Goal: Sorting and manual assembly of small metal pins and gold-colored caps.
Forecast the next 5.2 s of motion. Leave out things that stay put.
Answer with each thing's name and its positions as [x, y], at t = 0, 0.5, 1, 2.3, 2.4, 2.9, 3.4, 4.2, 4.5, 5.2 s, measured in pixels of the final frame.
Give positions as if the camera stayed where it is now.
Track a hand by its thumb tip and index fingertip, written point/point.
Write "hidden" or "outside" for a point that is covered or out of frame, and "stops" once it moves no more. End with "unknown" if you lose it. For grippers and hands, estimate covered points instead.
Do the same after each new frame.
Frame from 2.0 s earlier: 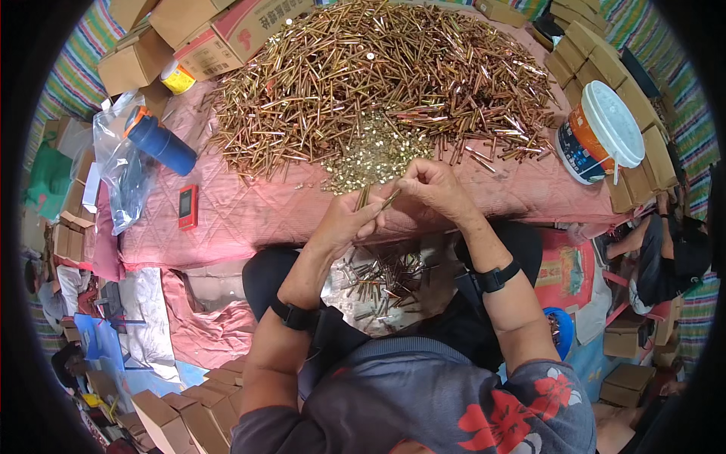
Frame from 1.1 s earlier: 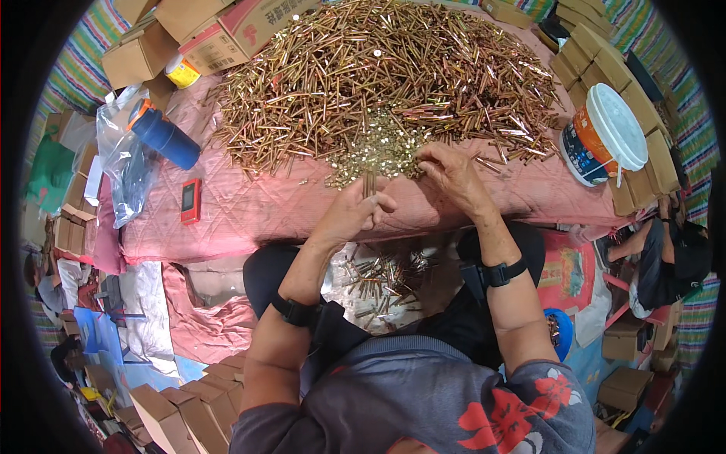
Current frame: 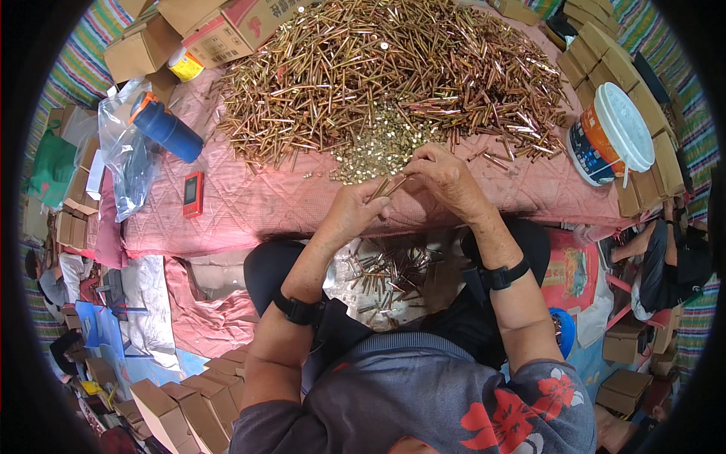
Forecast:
left hand: [390, 198]/[396, 194] [388, 201]/[398, 179] [393, 191]/[400, 192] [383, 184]/[388, 187] [384, 185]/[390, 188] [385, 186]/[391, 189] [387, 191]/[396, 193] [387, 193]/[392, 198] [398, 205]/[404, 210] [394, 193]/[399, 189]
right hand: [418, 179]/[412, 170] [414, 189]/[412, 180] [406, 188]/[405, 176] [419, 163]/[413, 157] [416, 164]/[410, 158] [414, 168]/[408, 162] [413, 174]/[408, 167] [406, 178]/[409, 179] [438, 151]/[439, 154] [430, 152]/[428, 147]

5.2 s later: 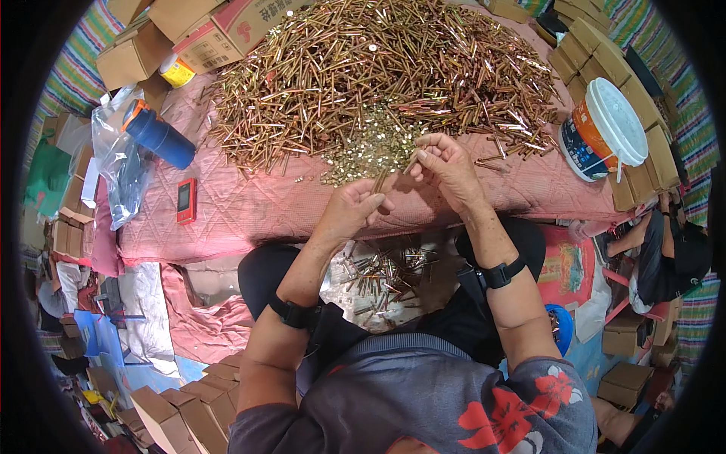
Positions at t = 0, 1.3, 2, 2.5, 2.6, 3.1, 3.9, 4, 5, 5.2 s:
bunch of brass-colored metal pins: [379, 184] [376, 192] [361, 170] [368, 177] [368, 179] [376, 187] [378, 189] [378, 190] [374, 183] [374, 183]
brass-colored metal pin: hidden hidden [371, 172] [385, 179] [388, 177] [393, 186] [391, 193] [391, 194] [386, 188] [385, 186]
left hand: [384, 194]/[390, 191] [384, 194]/[391, 197] [363, 176]/[372, 177] [372, 184]/[380, 188] [374, 185]/[382, 190] [379, 192]/[387, 198] [381, 198]/[389, 201] [381, 198]/[389, 202] [378, 192]/[385, 196] [377, 192]/[384, 196]
right hand: [420, 152]/[418, 147] [396, 186]/[397, 184] [423, 173]/[419, 166] [412, 168]/[414, 166] [408, 168]/[409, 166] [405, 176]/[401, 171] [397, 180]/[402, 180] [396, 180]/[402, 180] [392, 172]/[398, 173] [393, 171]/[396, 170]

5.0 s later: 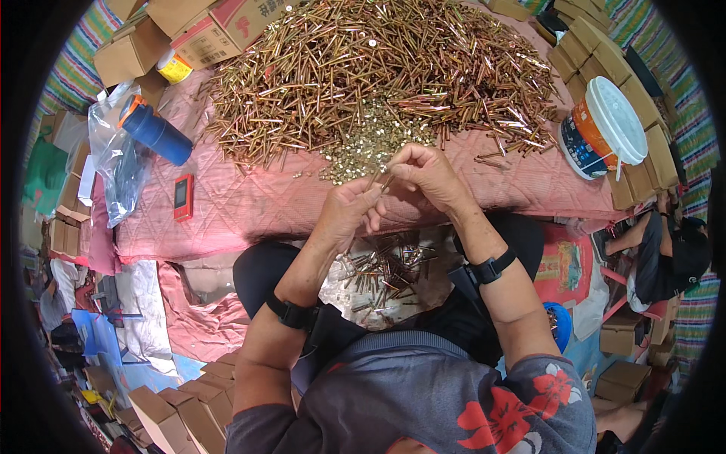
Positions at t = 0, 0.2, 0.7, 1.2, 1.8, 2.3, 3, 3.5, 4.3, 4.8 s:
brass-colored metal pin: hidden hidden hidden hidden [385, 178] [389, 177] [387, 185] [368, 166] [381, 176] [388, 179]
left hand: [377, 188]/[385, 192] [376, 188]/[384, 192] [378, 189]/[387, 196] [381, 189]/[391, 194] [380, 189]/[386, 185] [381, 196]/[387, 191] [385, 194]/[390, 185] [360, 175]/[366, 171] [372, 183]/[378, 182] [376, 189]/[383, 188]
right hand: [392, 168]/[398, 169] [393, 167]/[396, 166] [396, 172]/[400, 173] [450, 145]/[445, 140] [427, 139]/[424, 139] [415, 148]/[413, 149] [396, 173]/[396, 173] [433, 153]/[433, 152] [415, 156]/[410, 154] [403, 163]/[395, 160]

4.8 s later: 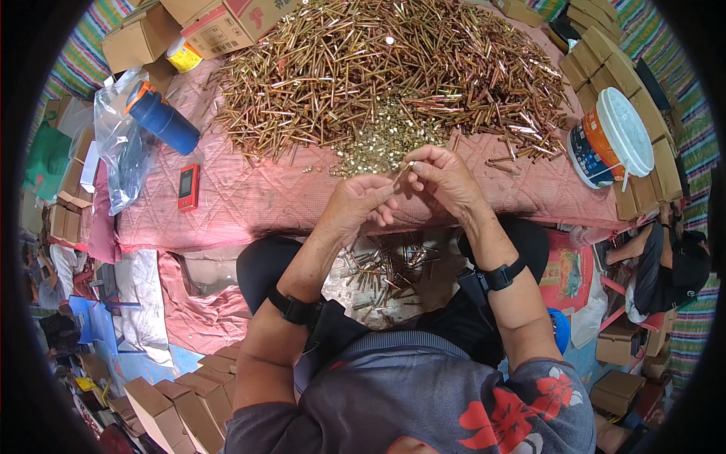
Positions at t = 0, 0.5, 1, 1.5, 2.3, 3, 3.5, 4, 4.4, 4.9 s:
brass-colored metal pin: [399, 178] [402, 180] [401, 182] [404, 185] [395, 182] [396, 188] [393, 205] hidden hidden hidden
left hand: [388, 187]/[394, 187] [389, 190]/[397, 193] [388, 193]/[396, 192] [389, 196]/[399, 195] [385, 191]/[390, 189] [387, 197]/[391, 199] [382, 215]/[388, 217] [311, 153]/[310, 149] [303, 141]/[297, 131] [296, 171]/[294, 161]
right hand: [416, 163]/[408, 159] [413, 169]/[407, 163] [410, 169]/[407, 165] [413, 174]/[409, 167] [404, 170]/[403, 168] [403, 176]/[403, 176] [401, 197]/[403, 199] [420, 163]/[423, 171] [417, 184]/[422, 178] [401, 194]/[406, 185]

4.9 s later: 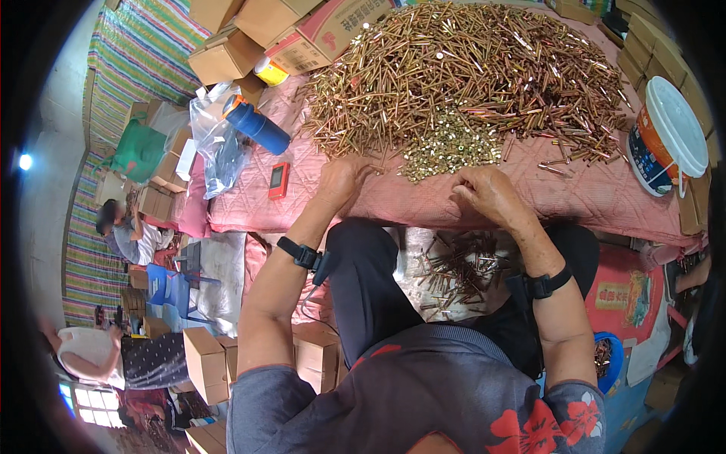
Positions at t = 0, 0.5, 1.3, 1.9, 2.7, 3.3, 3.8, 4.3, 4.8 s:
bunch of brass-colored metal pins: hidden hidden hidden hidden [348, 176] [363, 172] [323, 181] [339, 146] [333, 157]
left hand: [370, 171]/[368, 164] [344, 168]/[348, 166] [365, 177]/[363, 171] [364, 172]/[373, 164] [363, 180]/[342, 183] [377, 174]/[366, 175] [322, 167]/[325, 167] [357, 148]/[353, 147] [345, 148]/[341, 151]

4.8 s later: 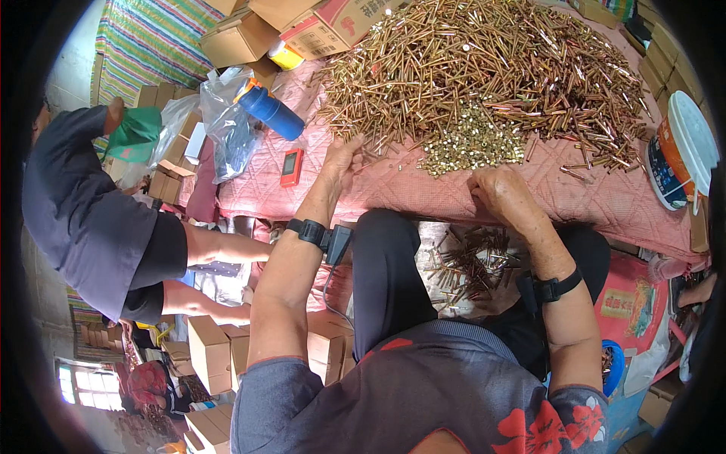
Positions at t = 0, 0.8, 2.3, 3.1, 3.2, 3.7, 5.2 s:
bunch of brass-colored metal pins: [349, 145] [359, 153] [333, 158] [370, 148] [371, 147] [357, 147] [338, 155]
left hand: [363, 137]/[359, 140] [363, 156]/[365, 147] [340, 144]/[342, 152] [383, 157]/[374, 152] [382, 159]/[373, 154] [377, 156]/[367, 158] [356, 157]/[355, 156]

